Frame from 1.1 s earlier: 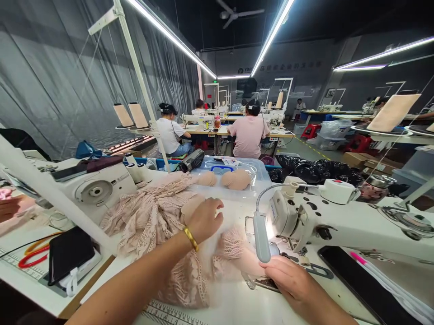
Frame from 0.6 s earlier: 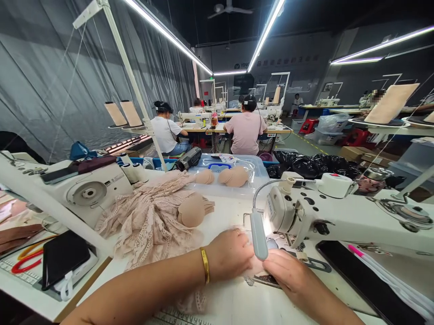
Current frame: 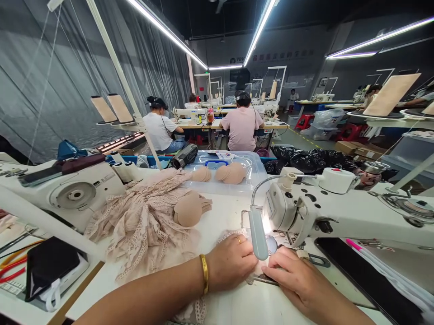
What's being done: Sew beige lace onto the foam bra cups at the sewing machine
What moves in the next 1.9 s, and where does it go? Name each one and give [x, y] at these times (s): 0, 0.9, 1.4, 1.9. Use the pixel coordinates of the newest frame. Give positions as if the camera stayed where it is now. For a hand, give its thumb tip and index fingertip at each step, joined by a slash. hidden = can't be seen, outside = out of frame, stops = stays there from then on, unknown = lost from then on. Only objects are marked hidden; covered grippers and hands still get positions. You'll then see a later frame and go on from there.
foam bra cup with beige lace: [245, 240] [245, 236] [244, 224] [245, 221]
left hand: [254, 264]/[248, 266] [258, 263]/[253, 259] [257, 250]/[253, 251] [256, 245]/[251, 243]
right hand: [277, 272]/[263, 275] [280, 270]/[262, 269] [282, 264]/[266, 259] [276, 261]/[273, 270]

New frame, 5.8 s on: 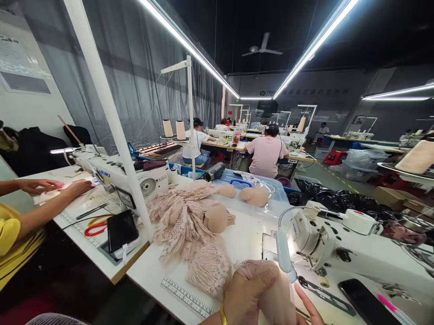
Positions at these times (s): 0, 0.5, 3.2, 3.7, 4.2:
foam bra cup with beige lace: [273, 293] [285, 315] [285, 300] [290, 289] [287, 282]
left hand: [273, 273]/[277, 272] outside unknown

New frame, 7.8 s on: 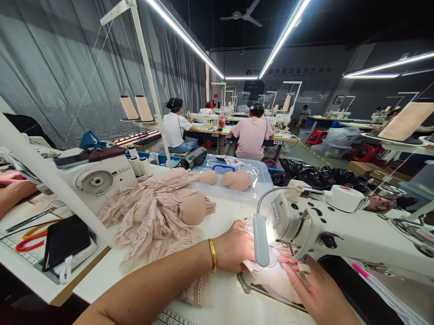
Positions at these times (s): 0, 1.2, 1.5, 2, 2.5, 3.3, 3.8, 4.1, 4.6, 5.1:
foam bra cup with beige lace: [269, 267] [246, 232] [246, 227] stops
beige lace piece: [191, 291] [191, 291] [191, 291] [191, 291] [200, 298] [224, 318] [225, 306] [227, 313] outside [227, 322]
beige foam bra cup: [193, 209] [193, 209] [193, 209] [193, 209] [193, 209] [193, 209] [196, 211] [202, 208] [231, 289] [236, 317]
right hand: [286, 267]/[282, 262] [276, 277]/[269, 280] [276, 274]/[267, 264] [285, 279]/[274, 267] [255, 304]/[249, 279] [249, 295]/[244, 307] [247, 275]/[244, 280] [247, 274]/[245, 273] [244, 277]/[241, 283] outside/[231, 324]

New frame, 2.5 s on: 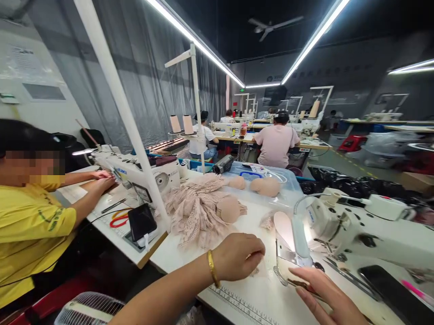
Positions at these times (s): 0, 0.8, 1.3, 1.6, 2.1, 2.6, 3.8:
beige lace piece: [239, 250] [272, 284] [266, 284] [270, 289] [274, 304] [274, 288] [258, 235]
beige foam bra cup: [229, 209] [229, 209] [231, 209] [236, 206] [270, 275] [279, 291] [295, 267]
left hand: [260, 257]/[262, 259] [271, 266]/[264, 260] [236, 218]/[234, 204] [236, 214]/[239, 198] [258, 269]/[258, 273] outside/[279, 280] [291, 272]/[280, 269]
right hand: [296, 286]/[287, 268] [291, 273]/[286, 285] [286, 262]/[281, 269] [287, 261]/[282, 262] [284, 261]/[280, 269] [282, 293]/[277, 292] [314, 278]/[295, 268]

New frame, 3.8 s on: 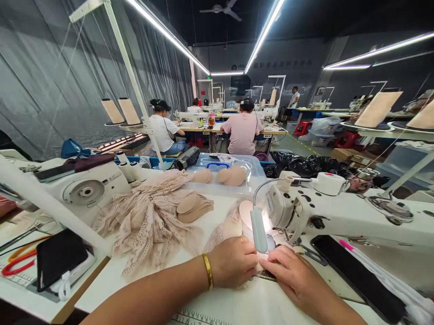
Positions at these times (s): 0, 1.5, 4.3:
beige lace piece: [224, 237] [227, 225] [271, 306]
beige foam bra cup: [260, 260] [262, 244] [267, 302]
left hand: [256, 269]/[246, 269] [258, 258]/[256, 255] outside
right hand: [277, 269]/[259, 264] [276, 259]/[259, 247] [277, 288]/[272, 286]

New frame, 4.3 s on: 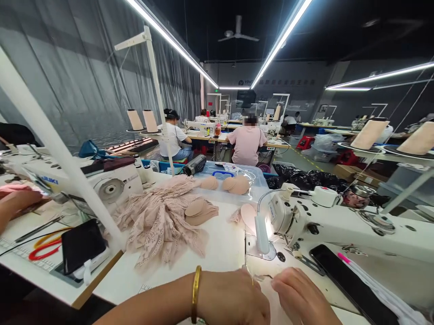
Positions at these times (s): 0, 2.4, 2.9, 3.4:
beige lace piece: [271, 302] [266, 277] [275, 265] [269, 262]
beige foam bra cup: [269, 291] [268, 255] [252, 229] [254, 231]
right hand: [277, 288]/[272, 288] [281, 280]/[270, 283] [285, 261]/[278, 258] [289, 269]/[273, 255]

